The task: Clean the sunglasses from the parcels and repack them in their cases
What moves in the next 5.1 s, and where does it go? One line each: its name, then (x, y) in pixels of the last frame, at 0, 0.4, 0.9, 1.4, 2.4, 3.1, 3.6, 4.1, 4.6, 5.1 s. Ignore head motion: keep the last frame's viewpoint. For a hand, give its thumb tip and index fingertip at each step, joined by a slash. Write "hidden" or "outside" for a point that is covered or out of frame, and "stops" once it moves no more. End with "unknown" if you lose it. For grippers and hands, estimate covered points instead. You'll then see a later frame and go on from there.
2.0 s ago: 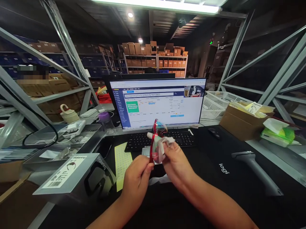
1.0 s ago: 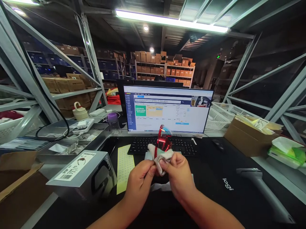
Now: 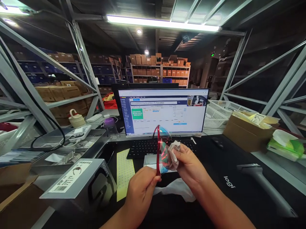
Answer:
red sunglasses: (162, 151) (160, 150) (159, 157) (158, 187) (152, 159) (156, 158) (163, 168) (162, 163) (157, 157) (163, 164)
light grey cleaning cloth: (173, 155) (158, 165) (169, 170) (173, 179) (151, 176) (156, 178) (171, 157) (167, 164) (154, 171) (169, 155)
left hand: (158, 174)/(161, 183) (148, 169)/(153, 176) (133, 162)/(140, 146) (146, 180)/(151, 181) (138, 173)/(145, 168) (146, 175)/(152, 169) (160, 179)/(160, 176) (160, 177)/(160, 172) (150, 170)/(153, 162) (156, 175)/(158, 175)
right hand: (171, 149)/(183, 155) (151, 172)/(171, 181) (171, 175)/(186, 174) (178, 180)/(191, 190) (145, 175)/(164, 185) (148, 179)/(170, 177) (169, 154)/(183, 157) (163, 162)/(178, 160) (142, 178)/(164, 172) (168, 154)/(175, 154)

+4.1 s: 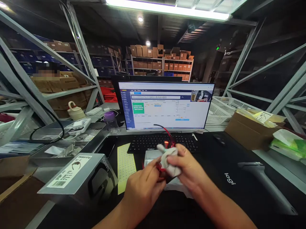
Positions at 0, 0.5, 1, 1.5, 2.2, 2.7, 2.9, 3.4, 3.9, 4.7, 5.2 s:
red sunglasses: (165, 160) (160, 154) (166, 161) (165, 154) (160, 164) (162, 173) (165, 178) (170, 190) (165, 192) (160, 187) (158, 188)
light grey cleaning cloth: (170, 161) (156, 168) (173, 152) (168, 162) (187, 145) (193, 142) (197, 136) (170, 169) (169, 185) (166, 186) (170, 182)
left hand: (162, 175)/(162, 169) (152, 166)/(155, 159) (158, 172)/(160, 172) (153, 172)/(159, 169) (146, 168)/(147, 174) (147, 171)/(152, 175) (149, 175)/(153, 181) (156, 183)/(156, 189) (158, 179)/(156, 183) (153, 176)/(152, 183) (147, 179)/(147, 189)
right hand: (167, 160)/(182, 158) (144, 175)/(167, 169) (172, 151)/(179, 151) (163, 165)/(172, 155) (185, 142)/(194, 143) (193, 138)/(199, 141) (199, 132)/(206, 141) (171, 160)/(176, 160) (169, 188)/(168, 181) (168, 191)/(181, 181) (171, 188)/(190, 175)

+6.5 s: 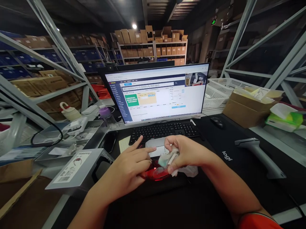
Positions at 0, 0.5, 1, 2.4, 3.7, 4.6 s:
red sunglasses: (159, 172) (162, 167) (161, 167) (160, 164) (191, 146) (233, 177)
light grey cleaning cloth: (170, 160) (178, 145) (177, 134) hidden (207, 148) (207, 148)
left hand: (147, 166)/(144, 177) (148, 166)/(148, 172) (147, 166)/(148, 171) (145, 166)/(151, 167) (188, 135)/(198, 145) (225, 165)/(242, 186)
right hand: (168, 179)/(171, 151) (173, 156)/(179, 138) (174, 124)/(175, 134) unknown

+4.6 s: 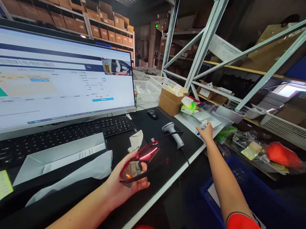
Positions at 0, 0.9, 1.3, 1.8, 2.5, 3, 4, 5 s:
red sunglasses: (142, 163) (147, 173) (148, 173) (147, 174) (148, 175) (148, 176) (144, 172) (104, 151)
small clear spray bottle with blue label: (203, 125) (179, 181) (163, 187) (160, 189) (165, 192) (164, 189) (206, 154) (194, 124)
left hand: (139, 154)/(145, 168) (144, 161)/(149, 179) (143, 163)/(147, 177) (143, 164)/(147, 180) (143, 165)/(147, 180) (143, 166)/(147, 180) (143, 164)/(145, 176) (105, 141)/(107, 153)
right hand: (197, 124)/(207, 119) (180, 177)/(187, 157) (163, 186)/(169, 159) (164, 185)/(172, 158) (166, 188)/(171, 162) (167, 192)/(165, 162) (204, 145)/(215, 137) (145, 134)/(139, 130)

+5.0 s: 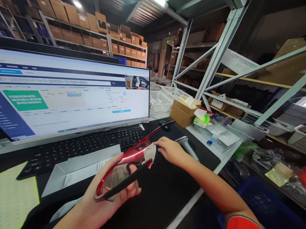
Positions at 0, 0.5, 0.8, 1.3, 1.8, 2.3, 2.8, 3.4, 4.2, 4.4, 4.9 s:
red sunglasses: (127, 169) (112, 170) (105, 171) (128, 179) (136, 190) (141, 186) (117, 173) (100, 166) (104, 161) (94, 159) (86, 162)
light grey cleaning cloth: (150, 153) (150, 150) (159, 165) (149, 180) (139, 165) (149, 165) (128, 146) (103, 145) (116, 138) (135, 127) (153, 125)
left hand: (127, 157)/(130, 171) (111, 155)/(117, 180) (107, 155)/(111, 182) (125, 161)/(131, 189) (139, 168)/(148, 196) (143, 170)/(152, 197) (117, 156)/(127, 177) (100, 149)/(112, 169) (103, 147)/(115, 166) (92, 145)/(106, 165) (82, 152)/(95, 187)
right hand: (160, 148)/(154, 143) (152, 142)/(155, 142) (165, 155)/(166, 160) (163, 168)/(149, 167) (153, 172)/(145, 175) (150, 164)/(163, 163) (128, 142)/(141, 132) (103, 142)/(117, 134) (116, 133)/(129, 122) (141, 118)/(150, 114) (159, 110)/(160, 111)

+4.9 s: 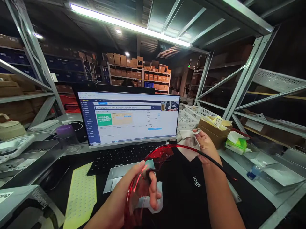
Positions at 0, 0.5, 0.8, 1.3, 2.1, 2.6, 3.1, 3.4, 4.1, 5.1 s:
red sunglasses: (148, 168) (140, 171) (149, 160) (161, 187) (153, 191) (157, 198) (153, 187) (154, 183) (146, 152) (156, 163)
light grey cleaning cloth: (189, 144) (173, 154) (183, 141) (199, 143) (163, 182) (166, 189) (162, 183) (159, 183) (181, 145) (165, 166)
left hand: (146, 160)/(154, 191) (141, 157)/(149, 187) (150, 174)/(143, 170) (139, 177)/(149, 178) (134, 184)/(146, 187) (153, 183)/(152, 189) (144, 177)/(147, 182) (147, 177)/(147, 185) (139, 160)/(139, 158) (145, 176)/(158, 159)
right hand: (195, 132)/(194, 132) (180, 142)/(180, 138) (190, 134)/(191, 132) (210, 136)/(210, 131) (170, 184)/(162, 165) (161, 196)/(153, 166) (159, 192)/(157, 171) (155, 194)/(153, 170) (184, 136)/(187, 138) (161, 150)/(178, 152)

